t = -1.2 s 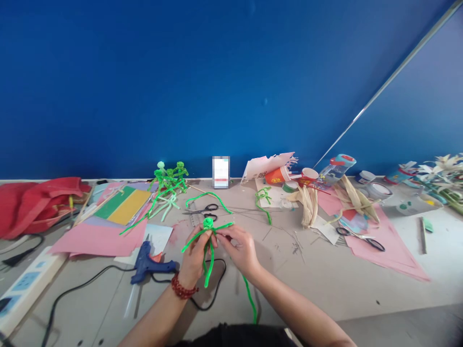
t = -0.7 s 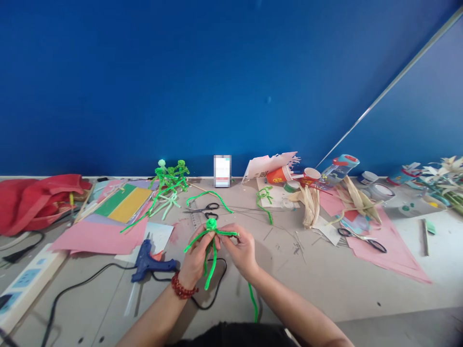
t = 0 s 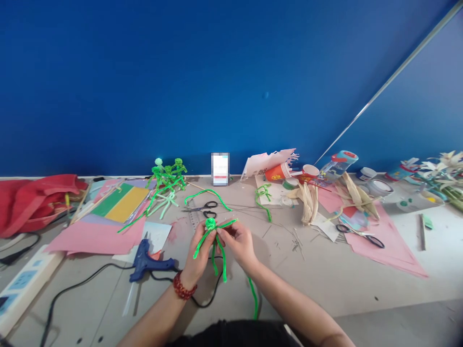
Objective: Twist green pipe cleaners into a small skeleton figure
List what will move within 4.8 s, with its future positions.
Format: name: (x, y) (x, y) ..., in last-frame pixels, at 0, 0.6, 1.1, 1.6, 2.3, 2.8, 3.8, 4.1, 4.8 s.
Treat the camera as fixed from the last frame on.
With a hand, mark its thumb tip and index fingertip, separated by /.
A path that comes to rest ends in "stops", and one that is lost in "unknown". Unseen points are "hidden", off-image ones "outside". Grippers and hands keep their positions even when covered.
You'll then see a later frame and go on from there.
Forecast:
left hand: (214, 231)/(216, 224) (214, 233)/(218, 219) (213, 233)/(217, 217) (214, 234)/(218, 218) (214, 233)/(215, 236) (213, 232)/(215, 236) (218, 235)/(218, 236) (217, 233)/(218, 238) (217, 234)/(215, 235)
right hand: (218, 228)/(219, 233) (219, 230)/(223, 239) (217, 233)/(219, 237) (218, 234)/(218, 238) (220, 232)/(220, 235) (223, 231)/(223, 224) (223, 234)/(229, 235) (222, 234)/(227, 236) (225, 236)/(231, 234)

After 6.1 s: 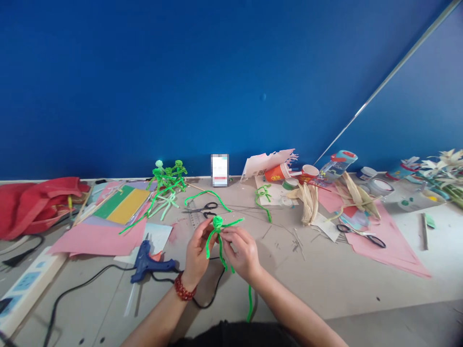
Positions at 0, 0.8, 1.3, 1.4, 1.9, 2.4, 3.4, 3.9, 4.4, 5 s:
green pipe cleaner skeleton figure: (218, 230) (219, 233) (222, 233) (222, 233) (223, 233) (222, 234) (231, 251) (235, 253) (211, 235) (213, 230)
left hand: (215, 234)/(211, 220) (216, 236)/(212, 224) (217, 235)/(216, 234) (218, 234)/(216, 234) (220, 235)/(218, 232) (221, 232)/(220, 238) (230, 250)/(225, 255) (239, 255)/(228, 262) (218, 232)/(216, 238) (212, 228)/(209, 237)
right hand: (226, 239)/(216, 238) (223, 236)/(222, 238) (225, 234)/(229, 243) (225, 234)/(229, 242) (226, 235)/(231, 243) (224, 237)/(229, 244) (229, 246)/(231, 247) (208, 244)/(214, 239) (227, 242)/(221, 243) (244, 251)/(237, 248)

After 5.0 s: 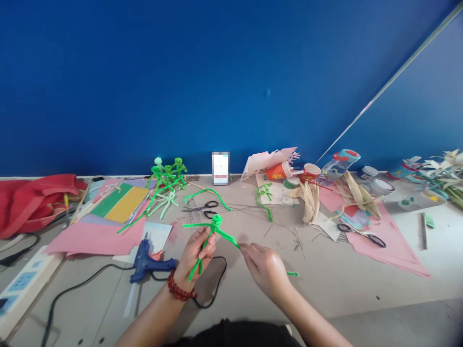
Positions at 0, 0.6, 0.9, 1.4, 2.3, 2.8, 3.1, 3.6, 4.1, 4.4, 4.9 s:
green pipe cleaner skeleton figure: (213, 229) (222, 235) (222, 234) (224, 236) (236, 254) (230, 246) (204, 273) (213, 229) (221, 242) (220, 236) (223, 235)
left hand: (212, 228)/(209, 237) (219, 232)/(219, 239) (221, 233)/(221, 239) (221, 235)/(221, 240) (236, 252)/(231, 260) (232, 243)/(225, 251) unknown
right hand: (245, 251)/(238, 248) (224, 241)/(228, 244) (227, 235)/(231, 241) (227, 239)/(232, 245) (237, 251)/(238, 246) (219, 238)/(217, 240) (206, 248)/(206, 263) (234, 248)/(229, 245) (227, 241)/(230, 248) (228, 242)/(223, 230) (223, 240)/(228, 241)

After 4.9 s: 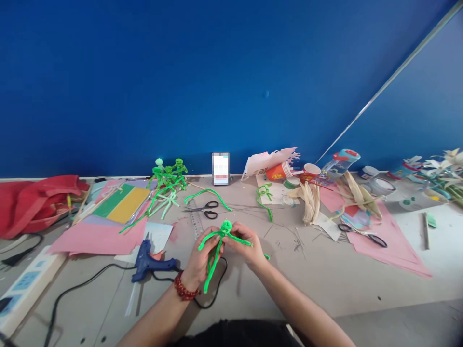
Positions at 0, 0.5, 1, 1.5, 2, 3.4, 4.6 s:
left hand: (221, 235)/(219, 240) (221, 235)/(219, 239) (225, 237)/(222, 230) (222, 235)/(220, 225) (219, 232)/(217, 233) (221, 231)/(219, 227) (223, 235)/(221, 233)

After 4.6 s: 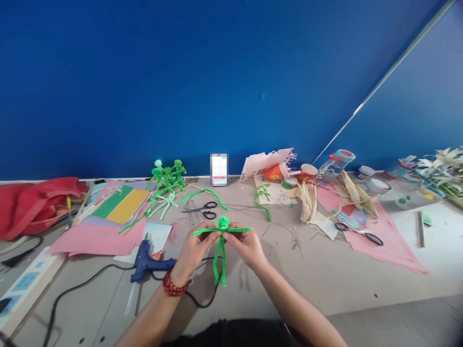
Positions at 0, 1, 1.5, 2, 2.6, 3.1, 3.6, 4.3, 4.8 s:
left hand: (221, 234)/(219, 232) (221, 236)/(217, 242) (223, 237)/(220, 237) (222, 240)/(221, 236) (222, 237)/(219, 231) (221, 237)/(218, 231) (218, 235)/(216, 227) (218, 236)/(215, 228) (222, 238)/(220, 230)

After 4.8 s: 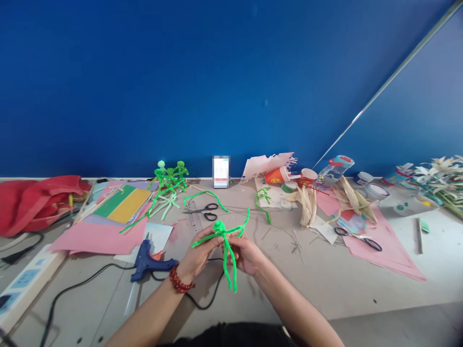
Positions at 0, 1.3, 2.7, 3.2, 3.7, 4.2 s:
green pipe cleaner skeleton figure: (222, 234) (230, 231) (226, 231) (222, 230) (223, 234) (230, 248)
left hand: (223, 239)/(221, 232) (226, 235)/(220, 235) (223, 236)/(226, 236) (223, 233)/(224, 234) (223, 235)/(218, 240) (229, 255)/(226, 257)
right hand: (224, 238)/(225, 243) (229, 231)/(235, 232) (225, 229)/(231, 231) (218, 241)/(224, 242) (231, 233)/(232, 241) (231, 242)/(232, 242)

